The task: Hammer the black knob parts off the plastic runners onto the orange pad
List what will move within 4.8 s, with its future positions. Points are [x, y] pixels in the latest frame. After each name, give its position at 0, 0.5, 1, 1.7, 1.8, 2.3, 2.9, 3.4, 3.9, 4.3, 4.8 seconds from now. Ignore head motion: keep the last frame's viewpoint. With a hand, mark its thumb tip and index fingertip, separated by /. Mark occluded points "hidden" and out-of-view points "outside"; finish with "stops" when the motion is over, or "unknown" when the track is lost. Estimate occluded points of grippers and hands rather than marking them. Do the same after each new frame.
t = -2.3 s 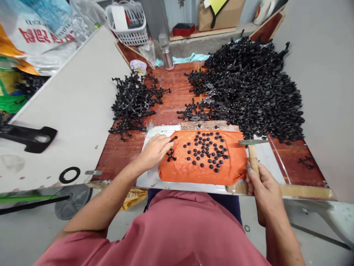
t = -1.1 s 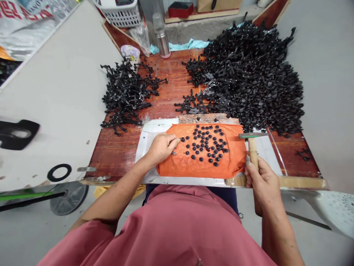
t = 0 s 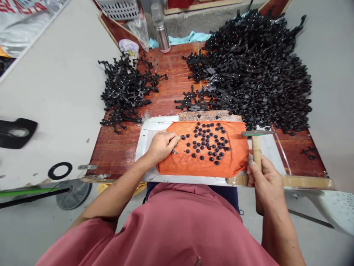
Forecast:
hammer with wooden handle and green head: [257, 151] [257, 152] [256, 152] [256, 152] [257, 152] [257, 152] [236, 155] [207, 156] [221, 151] [225, 156] [221, 156]
black plastic runner with knobs: [177, 143] [178, 142] [177, 143] [177, 147] [179, 156] [180, 157] [181, 157] [181, 158] [174, 156] [176, 137] [176, 137]
left hand: [178, 138]/[174, 146] [179, 138]/[174, 147] [178, 138]/[175, 147] [178, 142]/[174, 151] [180, 149]/[175, 158] [182, 151]/[175, 161] [184, 152]/[176, 161] [183, 153]/[179, 160] [176, 154]/[182, 147] [176, 135]/[171, 141] [176, 134]/[171, 140]
right hand: [249, 160]/[248, 164] [249, 160]/[249, 166] [249, 160]/[249, 165] [248, 160]/[249, 166] [248, 161]/[250, 166] [249, 161]/[249, 165] [240, 170]/[236, 155] [217, 174]/[208, 153] [226, 168]/[224, 147] [230, 172]/[227, 153] [226, 172]/[225, 153]

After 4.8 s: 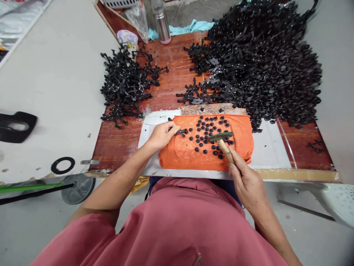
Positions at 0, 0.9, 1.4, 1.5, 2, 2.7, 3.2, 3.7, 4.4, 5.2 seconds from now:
hammer with wooden handle and green head: [225, 150] [201, 132] [199, 131] [198, 134] [232, 134] [229, 139] [204, 129] [203, 132] [212, 127] [249, 131]
black plastic runner with knobs: [179, 131] [178, 131] [178, 132] [178, 132] [182, 125] [184, 127] [182, 127] [183, 127] [197, 160] [197, 151]
left hand: [179, 128]/[173, 135] [179, 128]/[172, 136] [179, 129]/[173, 136] [179, 129]/[173, 137] [186, 123]/[179, 127] [184, 125]/[182, 129] [184, 125]/[182, 128] [185, 124]/[182, 128] [194, 164]/[208, 135] [185, 144]/[194, 145]
right hand: [231, 166]/[229, 146] [212, 144]/[204, 127] [212, 146]/[201, 128] [211, 144]/[202, 127] [237, 148]/[236, 131] [234, 152]/[231, 135] [215, 142]/[209, 125] [215, 142]/[208, 126] [196, 141]/[200, 133] [226, 141]/[229, 140]

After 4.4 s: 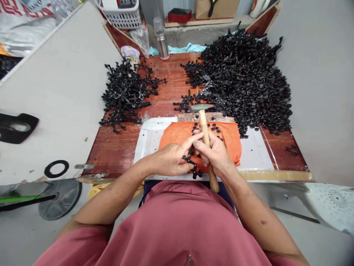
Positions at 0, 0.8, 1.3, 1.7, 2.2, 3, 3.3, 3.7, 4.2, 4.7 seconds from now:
hammer with wooden handle and green head: [205, 132] [235, 135] [238, 146] [205, 146] [205, 146] [231, 153] [234, 153] [235, 153] [233, 153] [221, 159]
black plastic runner with knobs: [192, 161] [192, 154] [194, 149] [184, 147] [190, 166] [179, 149] [180, 150] [183, 160] stops
left hand: [189, 165]/[202, 139] [181, 148]/[189, 148] [193, 149]/[187, 151] [190, 136]/[184, 139] [187, 165]/[185, 167] [178, 144]/[171, 152] [179, 145]/[173, 153] [183, 154]/[180, 162] stops
right hand: [191, 143]/[194, 137] [217, 143]/[219, 143] [224, 153]/[224, 151] [195, 159]/[196, 152] [192, 158]/[194, 159] [230, 164]/[225, 167] [231, 162]/[230, 171] [232, 161]/[229, 165] [231, 161]/[226, 160] [226, 172]/[221, 156]

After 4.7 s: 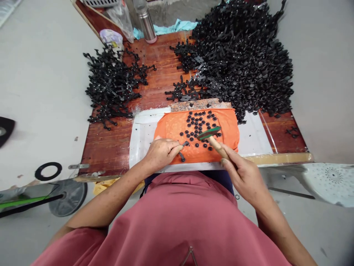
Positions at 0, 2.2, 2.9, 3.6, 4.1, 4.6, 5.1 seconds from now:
hammer with wooden handle and green head: [218, 147] [238, 136] [204, 110] [204, 126] [235, 133] [221, 133] [203, 132]
black plastic runner with knobs: hidden [163, 79] [191, 129] [185, 136] [173, 142] [177, 141] [178, 141]
left hand: [180, 146]/[177, 155] [168, 72]/[170, 76] [194, 131]/[197, 129] [180, 132]/[185, 136] [173, 134]/[172, 143] [177, 135]/[176, 142] [176, 137]/[177, 142]
right hand: [223, 160]/[218, 144] [239, 142]/[236, 135] [192, 122]/[199, 125] [194, 142]/[196, 139] [233, 142]/[230, 144] unknown

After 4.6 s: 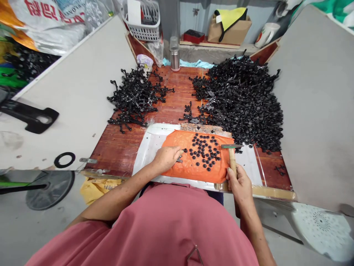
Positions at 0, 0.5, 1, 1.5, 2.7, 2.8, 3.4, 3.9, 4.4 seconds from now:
hammer with wooden handle and green head: [220, 158] [206, 154] [201, 153] [224, 159] [203, 151] [202, 152] [213, 159] [192, 151] [199, 139]
black plastic runner with knobs: [180, 156] [181, 156] [179, 155] [185, 146] [186, 147] [186, 147] [184, 149] [176, 147] [175, 149]
left hand: [181, 151]/[179, 157] [181, 152]/[179, 157] [180, 150]/[181, 150] [186, 146]/[186, 145] [186, 147]/[189, 146] [186, 147]/[190, 146] [186, 149]/[179, 148] [173, 148]/[174, 145] [172, 150]/[171, 149]

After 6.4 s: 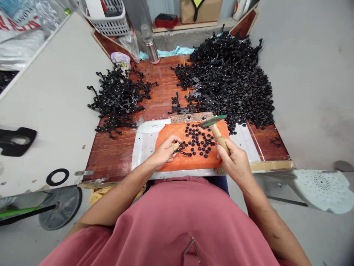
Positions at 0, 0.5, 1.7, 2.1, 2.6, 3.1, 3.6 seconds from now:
hammer with wooden handle and green head: [219, 137] [219, 144] [225, 138] [230, 141] [227, 140] [200, 137] [213, 129]
black plastic runner with knobs: [182, 149] [184, 150] [178, 131] [178, 132] stops
left hand: [183, 141]/[180, 143] [186, 145]/[182, 145] [182, 133]/[179, 128] [181, 134]/[179, 130] stops
right hand: [217, 147]/[214, 146] [220, 153]/[216, 151] [228, 148]/[227, 136] [231, 149]/[231, 138] [228, 149]/[229, 137] [209, 145]/[203, 131] [217, 141]/[214, 125]

